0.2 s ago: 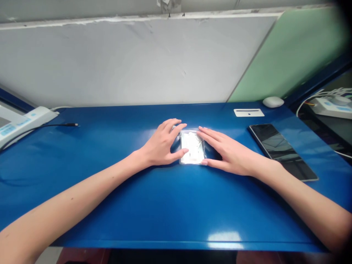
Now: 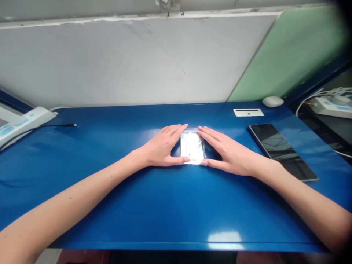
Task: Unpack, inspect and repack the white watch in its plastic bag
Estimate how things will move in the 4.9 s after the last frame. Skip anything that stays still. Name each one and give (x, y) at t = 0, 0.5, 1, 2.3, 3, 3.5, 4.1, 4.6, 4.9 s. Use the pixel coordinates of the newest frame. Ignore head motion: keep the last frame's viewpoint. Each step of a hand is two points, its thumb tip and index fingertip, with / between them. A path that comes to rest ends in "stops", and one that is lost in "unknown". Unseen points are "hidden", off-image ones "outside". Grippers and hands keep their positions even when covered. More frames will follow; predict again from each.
left hand: (189, 161)/(189, 127) (189, 172)/(191, 131) (189, 165)/(187, 129) (190, 161)/(189, 129) stops

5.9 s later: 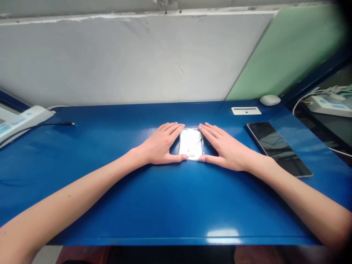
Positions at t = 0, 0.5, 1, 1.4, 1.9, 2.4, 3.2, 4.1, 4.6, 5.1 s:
left hand: (187, 158)/(185, 127) (185, 156)/(185, 127) (179, 139)/(185, 128) (177, 138)/(187, 133) (180, 136)/(179, 131) (184, 154)/(182, 130) (181, 149)/(183, 136) (179, 147)/(184, 130) (178, 149)/(187, 134) (182, 160)/(185, 135)
right hand: (200, 160)/(198, 128) (200, 159)/(198, 128) (204, 143)/(203, 137) (202, 149)/(198, 132) (202, 151)/(199, 128) (202, 152)/(201, 127) (203, 157)/(197, 131) (206, 140)/(204, 136) (202, 158)/(196, 137) (202, 156)/(198, 135)

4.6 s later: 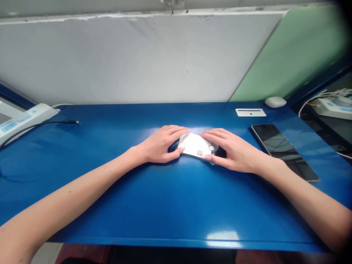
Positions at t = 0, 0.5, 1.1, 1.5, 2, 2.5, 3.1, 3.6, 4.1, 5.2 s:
left hand: (182, 149)/(191, 134) (186, 160)/(188, 135) (186, 158)/(190, 135) (186, 158)/(190, 135) (186, 157)/(189, 135) (186, 157)/(189, 135) (186, 157)/(190, 135) (185, 157)/(191, 133) (184, 156)/(191, 135) (182, 157)/(189, 137)
right hand: (206, 158)/(200, 137) (206, 156)/(201, 135) (206, 154)/(201, 135) (206, 155)/(201, 135) (206, 155)/(200, 135) (206, 155)/(200, 136) (206, 155)/(200, 135) (210, 147)/(200, 136) (210, 147)/(202, 137) (213, 146)/(200, 138)

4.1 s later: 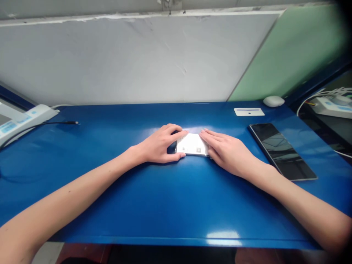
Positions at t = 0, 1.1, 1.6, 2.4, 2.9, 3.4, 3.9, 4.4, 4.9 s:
right hand: (208, 146)/(200, 137) (211, 145)/(198, 137) (211, 143)/(206, 145) (205, 148)/(201, 141) (204, 146)/(201, 144) (210, 142)/(207, 141) unknown

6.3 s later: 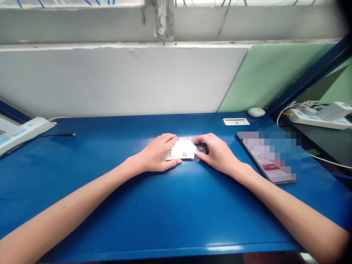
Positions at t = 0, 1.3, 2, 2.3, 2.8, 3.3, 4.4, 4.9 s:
clear plastic bag with white card: (185, 150) (185, 149) (184, 148) (184, 148) (183, 149) (184, 149) (177, 144) (177, 144)
white wristwatch: hidden hidden hidden hidden (195, 148) (209, 127) (191, 123) (187, 134)
left hand: (180, 161)/(181, 143) (179, 160)/(180, 143) (178, 159)/(179, 142) (178, 159)/(179, 143) (180, 159)/(179, 143) (180, 159)/(179, 143) (194, 142)/(200, 156) (197, 144)/(204, 153)
right hand: (196, 152)/(194, 146) (197, 151)/(194, 148) (197, 154)/(192, 144) (197, 154)/(193, 145) (197, 153)/(195, 144) (214, 132)/(211, 126) (180, 115)/(180, 123) (183, 115)/(171, 119)

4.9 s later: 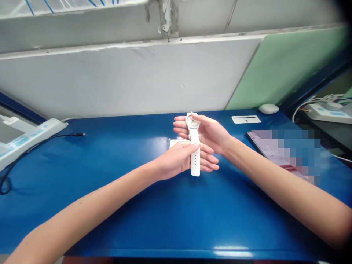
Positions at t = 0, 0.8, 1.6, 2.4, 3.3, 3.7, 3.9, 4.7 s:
white wristwatch: (194, 133) (195, 130) (196, 132) (196, 132) (202, 134) (197, 137) stops
left hand: (204, 143)/(213, 153) (203, 140)/(212, 151) (203, 142)/(213, 153) (201, 141)/(212, 153) (206, 142)/(210, 146) (205, 145)/(216, 153) stops
right hand: (190, 114)/(177, 118) (195, 107)/(179, 113) (195, 108)/(178, 118) (197, 106)/(179, 118) (194, 106)/(193, 116) (189, 117)/(179, 116) stops

